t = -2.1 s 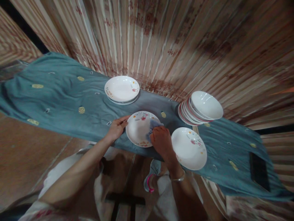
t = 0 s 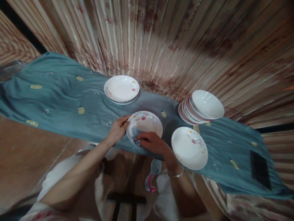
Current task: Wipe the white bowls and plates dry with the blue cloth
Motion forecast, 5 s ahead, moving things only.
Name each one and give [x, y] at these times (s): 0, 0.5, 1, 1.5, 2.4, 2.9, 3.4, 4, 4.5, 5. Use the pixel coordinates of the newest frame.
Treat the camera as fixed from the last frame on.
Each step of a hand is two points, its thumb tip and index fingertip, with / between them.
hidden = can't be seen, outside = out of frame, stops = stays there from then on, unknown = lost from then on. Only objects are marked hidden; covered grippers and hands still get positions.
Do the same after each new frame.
white floral plate: [145, 128] [143, 128] [143, 128] [143, 127] [129, 121] [131, 132] stops
blue cloth: [135, 134] [159, 127] [157, 125] [157, 125] [171, 120] [154, 116] [131, 111] [144, 112] [151, 120] [153, 130]
left hand: [131, 121]/[134, 118] [144, 143]/[146, 139] [146, 146]/[148, 146] [146, 146]/[150, 146] [122, 119]/[122, 120] [122, 120]/[121, 121] [121, 117]/[121, 119] [123, 120]/[124, 118] stops
right hand: [141, 142]/[134, 143] [162, 127]/[159, 126] [161, 127]/[159, 123] [160, 127]/[160, 127] [174, 122]/[176, 114] [156, 118]/[154, 117] [117, 122]/[118, 121] [140, 116]/[136, 113] [145, 128]/[145, 119] [141, 143]/[147, 130]

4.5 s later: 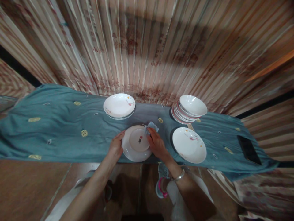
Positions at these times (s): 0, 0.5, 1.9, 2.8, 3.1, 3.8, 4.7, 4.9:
blue cloth: [152, 128] [156, 137] [134, 150] [125, 130] [129, 124] [146, 123] [153, 142] [150, 145]
right hand: [148, 136]/[146, 128] [147, 152]/[150, 138] [132, 167]/[127, 156] [121, 145]/[120, 142] [122, 136]/[122, 133] [139, 128]/[138, 123] [150, 149]/[148, 146] [149, 152]/[145, 149]

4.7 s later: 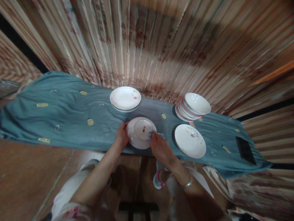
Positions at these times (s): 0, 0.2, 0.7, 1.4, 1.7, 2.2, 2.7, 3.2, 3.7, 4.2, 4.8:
blue cloth: [156, 136] [152, 138] [143, 142] [136, 134] [136, 131] [135, 127] [131, 125] [135, 120] [138, 118] [147, 124] [150, 131]
right hand: [153, 141]/[150, 139] [152, 144]/[148, 141] [144, 147]/[139, 143] [134, 144]/[130, 140] [131, 143]/[128, 139] [129, 139]/[126, 136] [127, 133]/[125, 131] [128, 128]/[127, 126] [138, 121]/[137, 118] [146, 127]/[149, 120] [151, 139]/[151, 130]

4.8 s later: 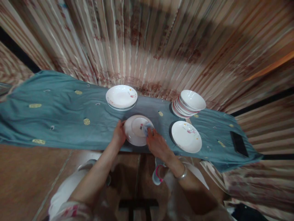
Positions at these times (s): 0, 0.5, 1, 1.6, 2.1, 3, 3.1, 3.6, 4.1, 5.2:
blue cloth: [147, 129] [145, 133] [141, 133] [134, 131] [133, 127] [139, 119] [140, 120] [147, 125] [147, 131] [139, 129]
right hand: [148, 137]/[148, 128] [149, 143]/[144, 134] [144, 143]/[139, 136] [138, 139]/[133, 131] [136, 134]/[131, 126] [141, 125]/[139, 117] [143, 125]/[141, 117] [148, 131]/[147, 125] [149, 137]/[147, 132] [140, 137]/[138, 130]

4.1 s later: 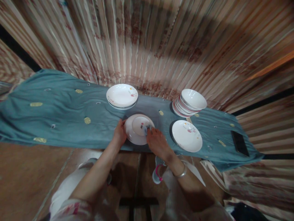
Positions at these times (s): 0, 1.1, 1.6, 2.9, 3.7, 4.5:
white floral plate: [139, 130] [139, 129] [139, 130] [139, 129] hidden [146, 122]
blue cloth: [147, 130] [140, 128] [136, 126] [148, 122] [151, 127] [160, 117]
right hand: [149, 136]/[148, 131] [141, 136]/[138, 129] [139, 132]/[135, 125] [148, 128]/[150, 120] [150, 133]/[150, 131] [162, 118]/[159, 119]

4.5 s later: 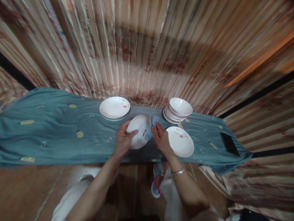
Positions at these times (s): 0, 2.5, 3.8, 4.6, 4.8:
white floral plate: [138, 132] hidden [140, 139] stops
blue cloth: [151, 126] [130, 127] [139, 152] [152, 136] [151, 133]
right hand: [153, 126]/[151, 127] [132, 133]/[127, 128] [145, 159]/[138, 156] [156, 141]/[150, 136] [156, 138]/[150, 133]

